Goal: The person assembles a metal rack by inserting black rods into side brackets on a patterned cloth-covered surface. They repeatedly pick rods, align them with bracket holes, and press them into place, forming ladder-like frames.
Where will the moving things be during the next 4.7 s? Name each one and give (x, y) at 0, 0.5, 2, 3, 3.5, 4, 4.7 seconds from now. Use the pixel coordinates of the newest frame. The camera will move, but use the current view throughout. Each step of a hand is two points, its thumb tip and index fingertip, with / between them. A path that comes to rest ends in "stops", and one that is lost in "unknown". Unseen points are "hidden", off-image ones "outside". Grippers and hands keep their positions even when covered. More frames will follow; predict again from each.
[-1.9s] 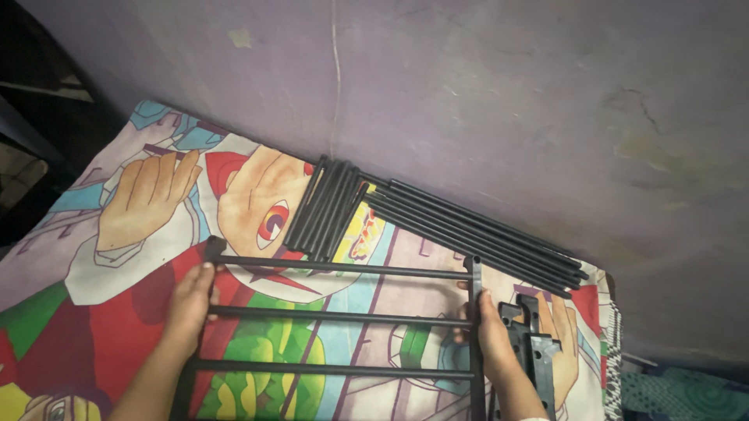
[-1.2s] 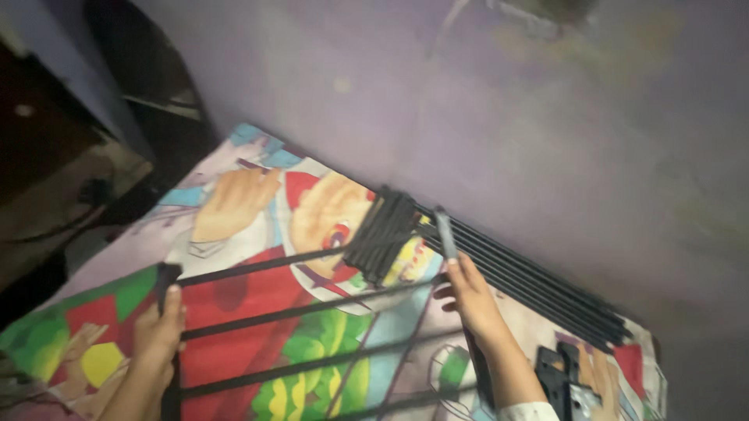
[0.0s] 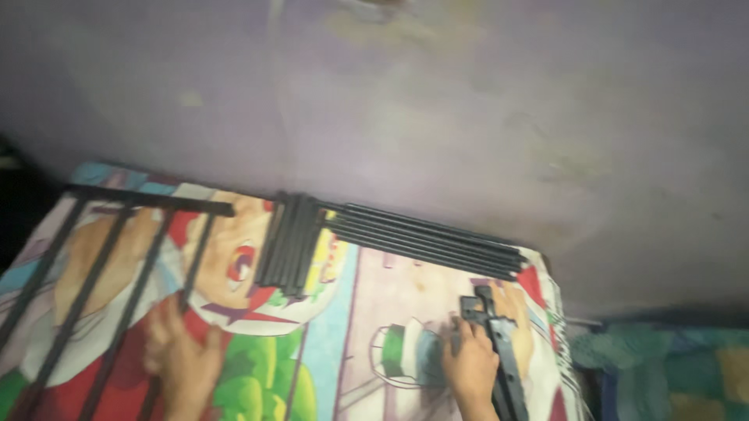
black plastic side bracket: (459, 357) (477, 372) (291, 283) (311, 283) (298, 274) (295, 262) (301, 272)
long black rod: hidden hidden (423, 258) (443, 315) (459, 322) (466, 311) (461, 331)
left hand: (216, 327)/(165, 297) (393, 349)/(380, 315) (284, 298)/(291, 299) (300, 295)/(309, 311) (292, 296)/(297, 290) (285, 289)/(292, 277) (292, 298)/(293, 280)
right hand: (444, 340)/(454, 318) (472, 369)/(485, 361) (392, 266)/(404, 242) (427, 322)/(417, 300) (430, 323)/(420, 308) (429, 313)/(420, 295) (418, 320)/(410, 318)

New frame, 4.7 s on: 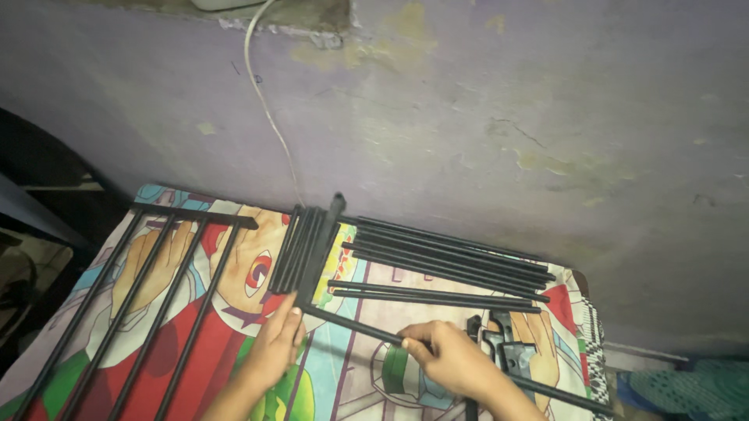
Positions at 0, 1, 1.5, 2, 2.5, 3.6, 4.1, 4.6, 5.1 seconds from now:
black plastic side bracket: (309, 287) (305, 311) (308, 317) (310, 307) (326, 325) (307, 329) (310, 321) (309, 321) (302, 318)
long black rod: (451, 358) (379, 369) (386, 374) (389, 368) (359, 380) (354, 384) (388, 384) (380, 384) (388, 377)
long black rod: (433, 301) (429, 306) (429, 308) (429, 326) (407, 350) (414, 353) (424, 346) (413, 344) (410, 332)
left hand: (296, 310)/(303, 293) (298, 319)/(304, 340) (304, 320)/(308, 343) (308, 318)/(307, 325) (322, 334)/(324, 344) (306, 337)/(307, 346) (306, 333)/(311, 343) (305, 333)/(313, 344) (296, 326)/(304, 340)
right hand: (405, 342)/(402, 339) (387, 308)/(389, 297) (388, 313)/(376, 296) (382, 313)/(375, 301) (383, 305)/(381, 296) (390, 294)/(381, 281) (414, 275)/(415, 265) (437, 288)/(444, 270) (438, 273)/(442, 263)

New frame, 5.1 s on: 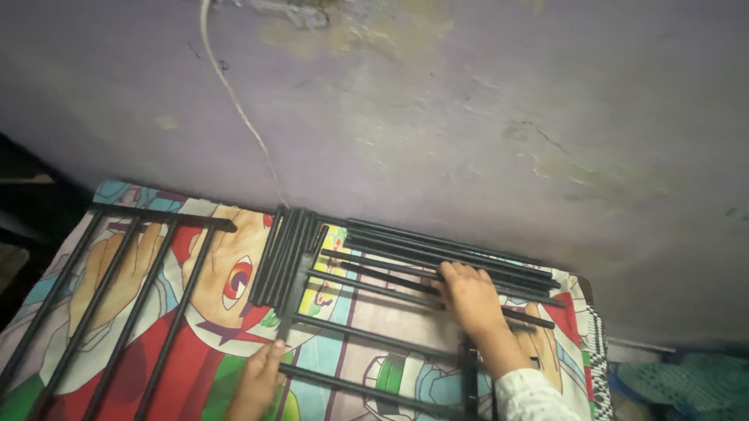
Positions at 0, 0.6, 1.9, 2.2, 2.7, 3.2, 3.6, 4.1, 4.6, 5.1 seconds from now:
black plastic side bracket: (284, 333) (238, 337) (240, 337) (221, 340) (188, 378) (206, 383) (208, 391) (223, 392) stops
black plastic side bracket: (470, 380) (470, 380) (470, 380) (470, 380) (477, 405) (502, 402) (500, 401) (475, 399) (460, 381) (471, 385)
long black rod: (380, 395) (385, 339) (404, 350) (381, 349) (332, 406) (336, 407) (344, 418) outside stops
long black rod: (404, 345) (367, 298) (390, 302) (373, 299) (335, 355) (335, 361) (336, 373) (352, 392) (360, 383) (360, 383)
long black rod: (424, 303) (371, 241) (395, 236) (369, 236) (338, 291) (338, 307) (337, 311) (344, 320) (335, 316) (339, 329)
long black rod: (442, 294) (397, 407) (409, 411) (385, 412) outside outside outside outside stops
left hand: (278, 342)/(287, 357) (242, 318)/(258, 341) (247, 319)/(260, 346) (220, 328)/(235, 355) (185, 365)/(198, 397) (213, 379)/(211, 384) (235, 378)/(214, 353) (363, 365)/(359, 337) (418, 335)/(428, 312) (423, 338)/(434, 327)
right hand: (435, 285)/(440, 274) outside/(367, 390) outside/(357, 404) outside/(369, 398) (479, 397)/(488, 383) (500, 384)/(514, 367) (497, 410)/(499, 387) (465, 411)/(479, 374) (477, 387)/(481, 359) (470, 371)/(478, 342)

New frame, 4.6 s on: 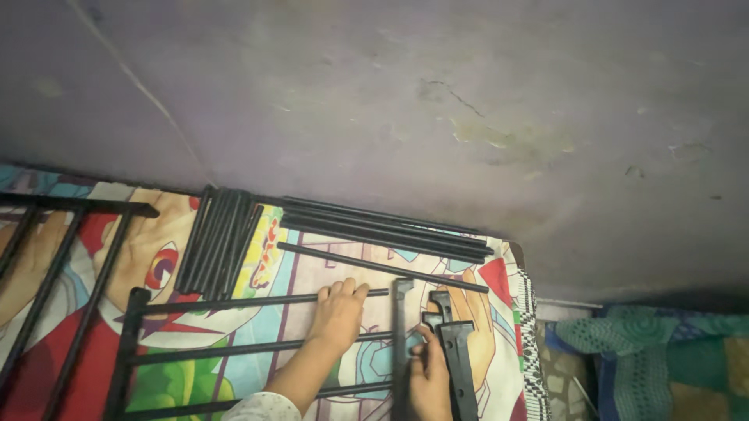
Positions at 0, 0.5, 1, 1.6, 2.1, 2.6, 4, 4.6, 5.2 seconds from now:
black plastic side bracket: (400, 353) (408, 352) (415, 371) (409, 372) (408, 373) (405, 376) (402, 383) stops
long black rod: (260, 401) (260, 401) (260, 401) (260, 401) (260, 401) (260, 401) (260, 401) (260, 401) outside
long black rod: (263, 347) (263, 347) (263, 347) (263, 347) (263, 347) (263, 347) (266, 370) (269, 370) (274, 360)
long black rod: (267, 301) (271, 312) (277, 316) (274, 319) stops
left hand: (355, 312)/(365, 289) (359, 314)/(370, 303) (374, 320)/(379, 311) (372, 322)/(378, 314) (371, 320)/(377, 310) (372, 322)/(378, 314) (378, 367)/(383, 357) (374, 369)/(382, 362) (369, 409)/(374, 402)
right hand: (416, 356)/(419, 329) (406, 342)/(414, 314) (416, 337)/(406, 327) (409, 338)/(403, 321) (406, 339)/(407, 316) (408, 339)/(408, 317) (409, 336)/(408, 314) (412, 336)/(408, 315) (415, 356)/(410, 335)

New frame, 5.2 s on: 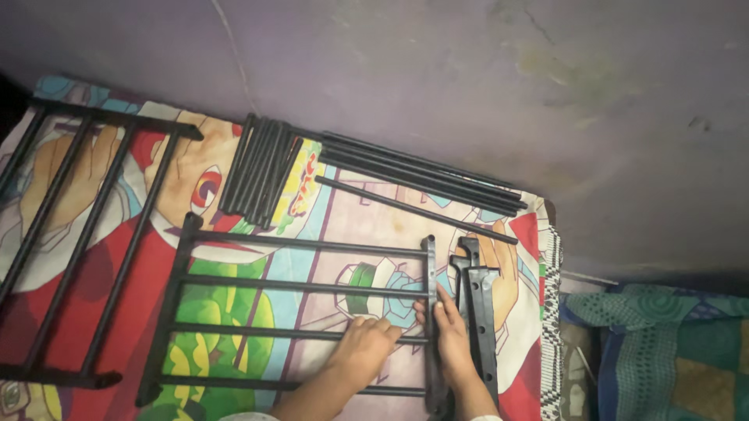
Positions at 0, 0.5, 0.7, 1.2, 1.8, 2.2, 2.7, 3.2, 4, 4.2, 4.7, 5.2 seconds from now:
black plastic side bracket: (432, 322) (432, 319) (431, 319) (432, 320) (431, 319) (432, 317) (433, 323) (439, 317) (437, 311) (435, 307) stops
long black rod: (293, 386) (293, 386) (293, 386) (293, 386) (293, 386) (293, 386) (293, 386) (293, 386) (293, 386) (293, 386) (293, 386) (293, 371)
left hand: (390, 345)/(396, 339) (393, 346)/(400, 335) (401, 345)/(403, 334) (404, 345)/(405, 335) (401, 344)/(403, 334) (403, 342)/(403, 333) (403, 342)/(405, 332) (405, 340)/(406, 329) (407, 334)/(408, 327) (406, 332)/(407, 327) (404, 331)/(404, 326) (407, 361)/(401, 350)
right hand: (439, 303)/(434, 284) (441, 310)/(435, 291) (441, 309)/(435, 290) (442, 310)/(435, 290) (440, 309)/(434, 291) (441, 308)/(436, 289) (436, 334)/(438, 310) (444, 336)/(441, 319) (445, 331)/(439, 314) (442, 327)/(439, 311) stops

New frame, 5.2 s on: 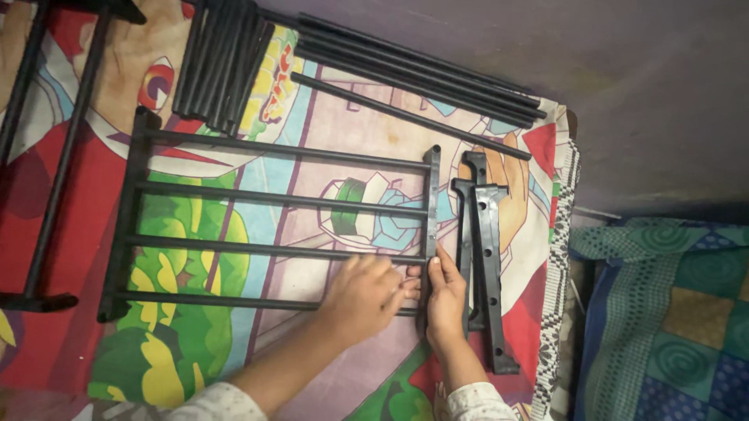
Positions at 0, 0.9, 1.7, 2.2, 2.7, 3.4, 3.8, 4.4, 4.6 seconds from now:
black plastic side bracket: (126, 214) (126, 214) (126, 214) (126, 214) (126, 214) (126, 214) (126, 214) (108, 210) (109, 211)
long black rod: (283, 200) (283, 200) (283, 200) (283, 200) (283, 200) (283, 200) (283, 200) (259, 210) (252, 212)
long black rod: (289, 152) (289, 152) (289, 152) (289, 152) (289, 152) (289, 152) (289, 152) (267, 155) (264, 156)
left hand: (402, 294)/(395, 283) (397, 310)/(389, 309) (396, 313)/(392, 308) (399, 311)/(393, 305) (399, 310)/(396, 304) (402, 313)/(398, 309) (366, 293)/(367, 263) (116, 215)/(110, 202) (115, 207)/(109, 200)

